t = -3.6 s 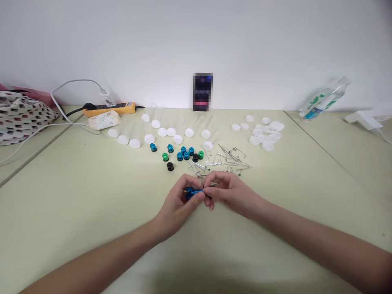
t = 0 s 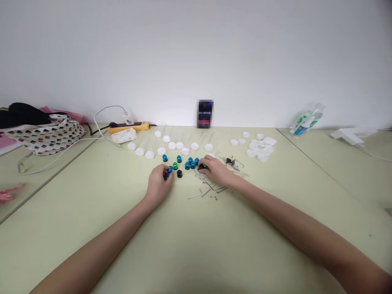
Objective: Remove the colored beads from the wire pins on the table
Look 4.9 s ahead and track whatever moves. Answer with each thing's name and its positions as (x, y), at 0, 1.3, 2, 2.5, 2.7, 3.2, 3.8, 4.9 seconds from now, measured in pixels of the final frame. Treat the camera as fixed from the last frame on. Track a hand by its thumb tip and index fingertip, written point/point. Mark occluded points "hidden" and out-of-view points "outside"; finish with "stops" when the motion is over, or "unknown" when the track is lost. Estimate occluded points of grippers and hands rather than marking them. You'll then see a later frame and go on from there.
green metal bead: (206, 167) (218, 201) (208, 200) (207, 205) hidden hidden hidden hidden
black metal bead: (201, 167) (211, 200) (202, 202) (198, 205) (204, 217) (207, 210) (205, 220) (205, 217)
left hand: (172, 173)/(171, 171) (209, 200)/(212, 193) (210, 204)/(219, 195) (210, 210)/(213, 199) (215, 229)/(213, 193) (215, 216)/(219, 213) (218, 230)/(222, 247) (216, 227)/(223, 241)
right hand: (200, 169)/(198, 168) (212, 204)/(210, 199) (217, 212)/(207, 211) (217, 210)/(210, 202) (208, 226)/(202, 215) (209, 209)/(207, 206) (209, 225)/(210, 220) (210, 223)/(205, 216)

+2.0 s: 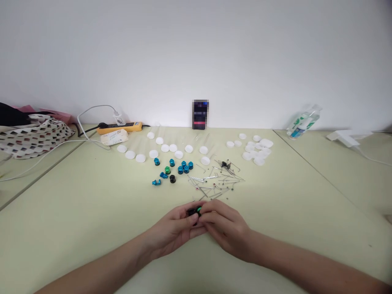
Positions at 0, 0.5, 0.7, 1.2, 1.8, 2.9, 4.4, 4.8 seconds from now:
green metal bead: (200, 211) (199, 216) hidden hidden hidden hidden (201, 245) (201, 242)
black metal bead: (193, 213) (189, 217) (194, 230) (198, 222) (196, 234) (196, 230) stops
left hand: (201, 217)/(211, 205) (202, 223)/(206, 209) (206, 246)/(206, 201) (207, 229)/(211, 225) (210, 247)/(214, 266) (207, 242)/(215, 259) (203, 242)/(217, 255) (203, 243)/(220, 252)
right hand: (210, 224)/(198, 224) (210, 221)/(202, 214) (199, 242)/(193, 228) (201, 221)/(199, 216) (200, 239)/(202, 233) (201, 238)/(197, 229) (203, 235)/(195, 223) (202, 228)/(197, 225)

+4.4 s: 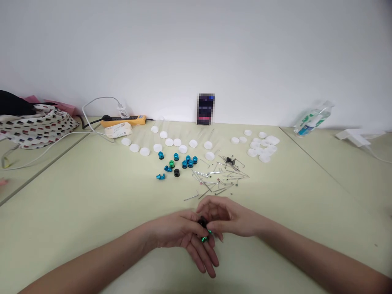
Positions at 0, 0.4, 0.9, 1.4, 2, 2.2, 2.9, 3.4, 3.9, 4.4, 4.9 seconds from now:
green metal bead: (205, 238) (206, 235) (210, 233) (209, 230) (204, 226) (203, 223) (203, 222) (206, 226) (207, 231) stops
black metal bead: (202, 223) (202, 223) (202, 223) (201, 226) (204, 216) (202, 216) (203, 215) (201, 220) (201, 222) stops
wire pin with black clip: hidden hidden hidden hidden (206, 213) (205, 212) (209, 215) (206, 217) stops
left hand: (208, 235)/(221, 247) (208, 235)/(225, 245) (209, 233)/(226, 244) (211, 236)/(227, 241) (204, 213)/(216, 233) (202, 209)/(210, 230) (202, 213)/(210, 232) (207, 229)/(213, 237) (209, 233)/(215, 241) (209, 235)/(218, 242) (209, 233)/(219, 240)
right hand: (209, 228)/(200, 216) (207, 221)/(202, 218) (208, 229)/(201, 219) (206, 222)/(203, 220) (211, 223)/(201, 204) (211, 224)/(208, 205) (213, 225)/(211, 212) (210, 227)/(204, 214) (208, 226)/(206, 219) stops

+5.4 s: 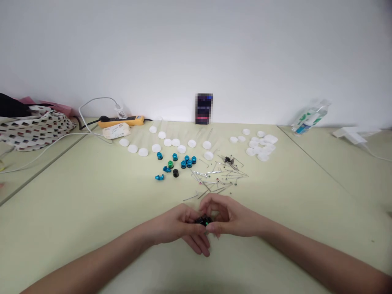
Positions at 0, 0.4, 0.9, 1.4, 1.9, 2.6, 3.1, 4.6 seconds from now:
right hand: (210, 229)/(206, 215) (208, 221)/(206, 219) (209, 228)/(206, 212) (208, 223)/(207, 216) (207, 212)/(208, 211) (209, 222)/(206, 211) (209, 222)/(207, 211) (209, 213)/(208, 213)

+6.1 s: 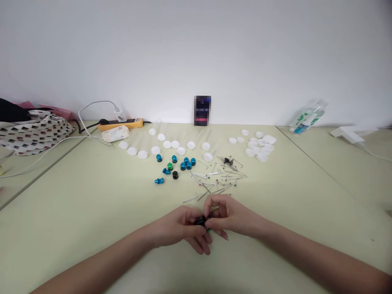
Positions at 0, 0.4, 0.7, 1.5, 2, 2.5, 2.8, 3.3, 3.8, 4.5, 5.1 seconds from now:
green metal bead: (208, 229) (205, 225) (203, 223) (197, 217) (194, 216) (200, 221) (213, 216) (169, 186) (145, 169) (155, 165) (156, 168)
black metal bead: (200, 220) (196, 217) (197, 218) hidden hidden (199, 239) hidden hidden hidden hidden hidden
wire pin with black clip: (208, 217) (207, 214) (209, 215) (211, 213) (207, 211) (211, 221) (220, 209) (245, 171) (234, 164) (236, 166) (236, 166)
left hand: (210, 232)/(219, 234) (209, 220)/(213, 239) (210, 223)/(210, 230) (208, 214)/(210, 226) (207, 210)/(205, 221) (202, 205)/(205, 223) (209, 212)/(209, 222) (154, 173)/(153, 177) (148, 170)/(150, 169) (157, 167)/(158, 163) (161, 166)/(160, 161)
right hand: (208, 223)/(208, 217) (212, 224)/(210, 216) (212, 225)/(213, 215) (211, 211)/(214, 210) (209, 209)/(211, 208) (210, 228)/(215, 223) (220, 211)/(224, 208) (250, 168)/(252, 169) (237, 165)/(232, 163) (193, 170)/(190, 162) (181, 170)/(181, 168)

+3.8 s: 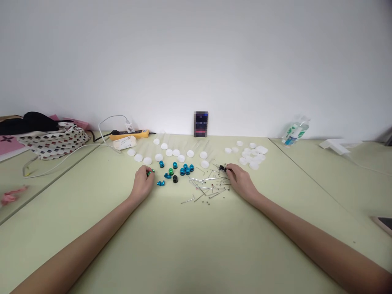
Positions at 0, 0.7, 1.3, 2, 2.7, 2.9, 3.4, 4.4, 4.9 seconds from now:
green metal bead: (149, 173) (158, 169) (159, 172) (163, 169) stops
black metal bead: hidden hidden hidden (149, 206) (149, 206) (149, 206) (149, 206) (159, 192) hidden
pair of blue beads on a pin: (185, 171) (185, 171) (184, 169) (190, 202) (186, 214) (185, 212) (188, 208) (198, 189) (197, 191)
left hand: (151, 174)/(153, 173) (159, 172)/(160, 168) (163, 170)/(162, 166) (189, 187)/(200, 194) (189, 216)/(193, 184) (190, 221)/(193, 184) (194, 212)/(200, 202) (161, 194)/(162, 200) (179, 192)/(180, 185)
right hand: (229, 171)/(225, 169) (190, 174)/(188, 167) (180, 175)/(180, 173) (189, 209)/(186, 202) (191, 214)/(182, 209) (192, 213)/(183, 210) (192, 210)/(187, 208) (202, 186)/(202, 184) (201, 187)/(200, 185)

